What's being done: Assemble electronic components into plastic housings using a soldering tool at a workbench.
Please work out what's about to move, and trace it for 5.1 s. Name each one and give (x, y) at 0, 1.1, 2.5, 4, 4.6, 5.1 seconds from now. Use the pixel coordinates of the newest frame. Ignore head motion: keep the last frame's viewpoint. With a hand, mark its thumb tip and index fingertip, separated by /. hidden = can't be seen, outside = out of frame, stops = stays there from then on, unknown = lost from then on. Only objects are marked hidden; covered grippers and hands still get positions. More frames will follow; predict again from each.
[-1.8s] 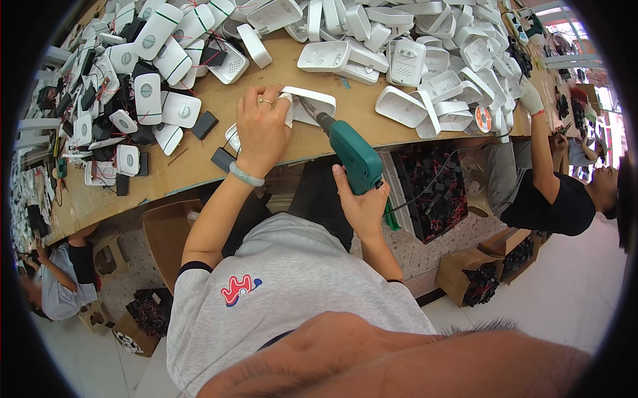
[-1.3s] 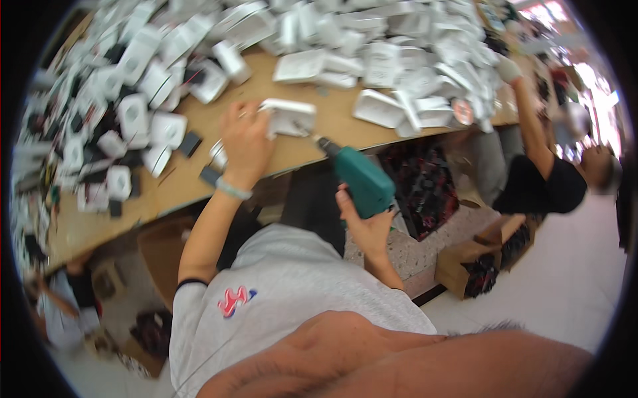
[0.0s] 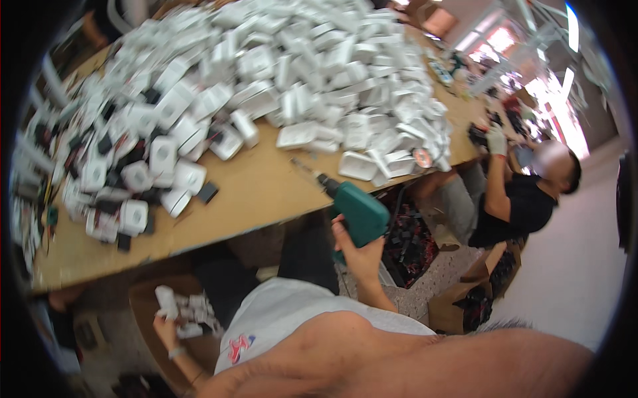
green soldering gun: (359, 210) (390, 198) hidden (374, 216) (374, 218) (383, 214)
white plastic housing shell: (244, 127) (246, 118) (277, 186) stops
white plastic housing shell: (225, 141) (225, 141) (234, 182) (259, 159) stops
white cover with wired black box: hidden hidden hidden (214, 209) (225, 209) (186, 188)
left hand: (171, 313)/(170, 309) (254, 129)/(245, 118) (218, 189)/(225, 168) (202, 184)/(203, 172) (216, 195)/(218, 187) (155, 154)/(162, 143)
right hand: (336, 223)/(340, 217) (366, 208)/(369, 205) unknown

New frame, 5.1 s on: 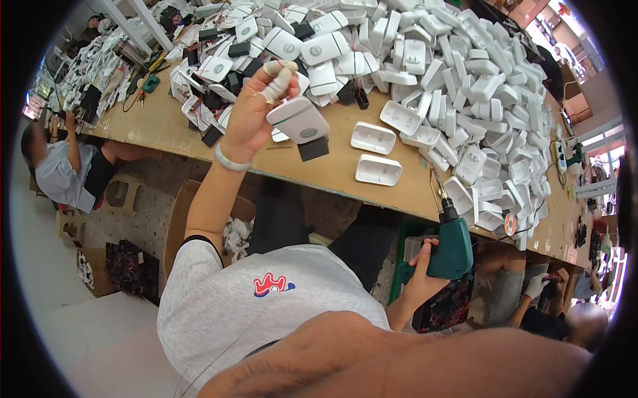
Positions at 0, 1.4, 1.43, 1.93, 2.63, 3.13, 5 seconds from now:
green soldering gun: (452, 247) (466, 257) (467, 259) (444, 263) (450, 262) (435, 225) (426, 245)
white cover with wired black box: (298, 120) (476, 219) (481, 227) (549, 191) hidden hidden hidden
white cover with wired black box: (286, 88) (286, 88) (286, 88) hidden hidden (288, 83) (319, 171)
left hand: (285, 77)/(296, 71) (518, 215)/(521, 218) (523, 228)/(525, 230) (577, 183)/(574, 181) (391, 70)/(398, 52) (294, 95)/(284, 74) (340, 182)/(349, 172)
right hand: (427, 242)/(434, 238) (448, 249)/(450, 248) (450, 249)/(452, 248) (430, 257)/(429, 254) (429, 254)/(432, 254) (405, 224)/(414, 217) (404, 246)/(409, 242)

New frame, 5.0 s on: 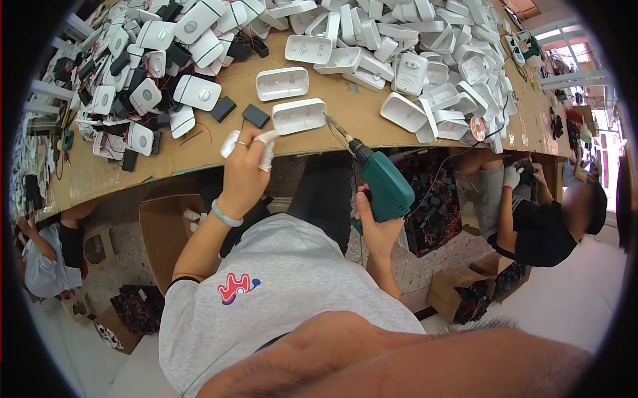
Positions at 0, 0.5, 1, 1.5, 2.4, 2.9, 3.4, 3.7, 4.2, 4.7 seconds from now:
green soldering gun: (386, 183) (369, 175) (359, 167) (359, 165) (367, 175) (361, 171) (359, 166) (359, 165) (367, 175) (381, 180)
white cover with wired black box: (237, 145) (272, 141) stops
left hand: (265, 146)/(270, 133) (290, 132)/(293, 125) (288, 131)/(295, 119) stops
right hand: (361, 191)/(366, 184) (350, 185)/(356, 181) (344, 180)/(351, 175) (345, 178)/(352, 172) (350, 186)/(356, 181) (346, 181)/(350, 179) (342, 180)/(351, 171) (343, 179)/(352, 170) (350, 188)/(358, 182) (359, 190)/(364, 185)

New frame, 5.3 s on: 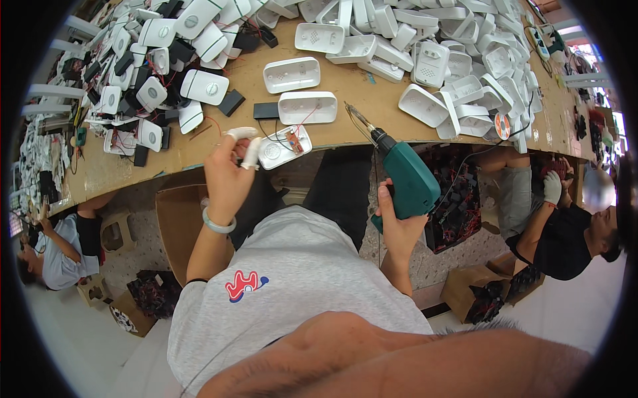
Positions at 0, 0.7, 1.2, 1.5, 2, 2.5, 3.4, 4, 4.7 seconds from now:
green soldering gun: (409, 178) (406, 182) (406, 181) (404, 184) (401, 189) (371, 181) (367, 166) (368, 166) (392, 181)
white cover with wired black box: (284, 147) (275, 142) (271, 129) (269, 133) (257, 138) stops
left hand: (261, 144)/(257, 134) (286, 151)/(285, 142) (273, 150)/(277, 132) (288, 150)/(292, 134) (294, 131)/(296, 122) (301, 117)/(298, 111) (298, 123)/(303, 110) unknown

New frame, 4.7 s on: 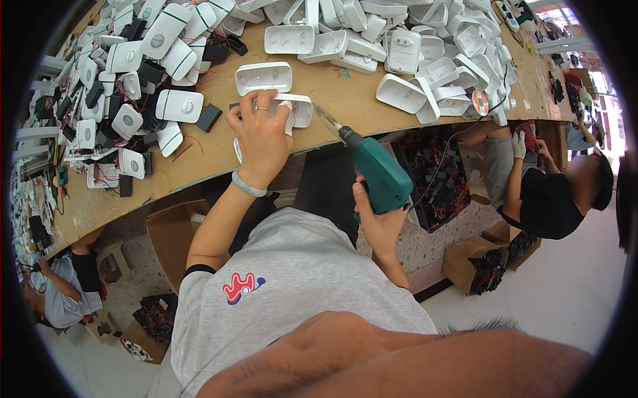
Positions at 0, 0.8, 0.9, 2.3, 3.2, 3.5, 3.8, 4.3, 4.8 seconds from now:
green soldering gun: (381, 173) (404, 166) (401, 163) (387, 151) (378, 149) (383, 153) (383, 151) (401, 159) (387, 150)
white plastic housing shell: (289, 110) (243, 153) (205, 184) hidden hidden hidden hidden hidden hidden
white plastic housing shell: (263, 78) (263, 78) (263, 78) (263, 78) (263, 78) (263, 78) (263, 78) (273, 83) (261, 99)
white cover with wired black box: (240, 149) (246, 179) (219, 216) hidden hidden hidden hidden hidden hidden
white cover with wired black box: (127, 120) (127, 120) (127, 120) (129, 116) (123, 142) (164, 137) (169, 141) (166, 145) (166, 145)
left hand: (279, 126)/(283, 113) (231, 171)/(224, 163) (198, 201)/(195, 198) (146, 121)/(145, 107) (117, 155)/(102, 139) (173, 156)/(166, 138) (196, 161)/(175, 141) (253, 93)/(259, 78) (219, 130)/(199, 114)
right hand: (356, 184)/(362, 178) (371, 175)/(377, 166) (369, 173)/(375, 163) (356, 164)/(361, 153) (347, 163)/(352, 152) (352, 166)/(358, 154) (352, 165)/(359, 153) (367, 167)/(374, 155) (356, 161)/(364, 149)

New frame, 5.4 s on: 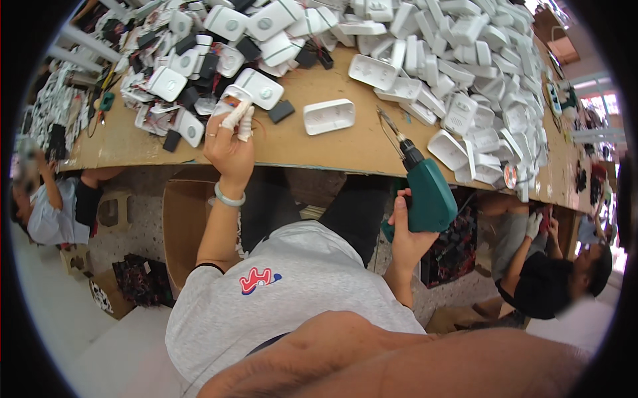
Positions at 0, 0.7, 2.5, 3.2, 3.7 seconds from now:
green soldering gun: (430, 193) (435, 196) (429, 200) (436, 205) (409, 204)
white plastic housing shell: (329, 116) (329, 116) (329, 116) (354, 108) (356, 124)
white cover with wired black box: (231, 104) (276, 117) (306, 142) (340, 157) (340, 157)
left hand: (247, 111)/(240, 103) (297, 132)/(270, 113) (295, 114)/(284, 100) (353, 114)/(349, 105) (347, 127)/(352, 120)
right hand: (400, 195)/(409, 187) (404, 197)/(413, 189) (402, 203)/(408, 196) (409, 206)/(418, 197) (388, 209)/(395, 206)

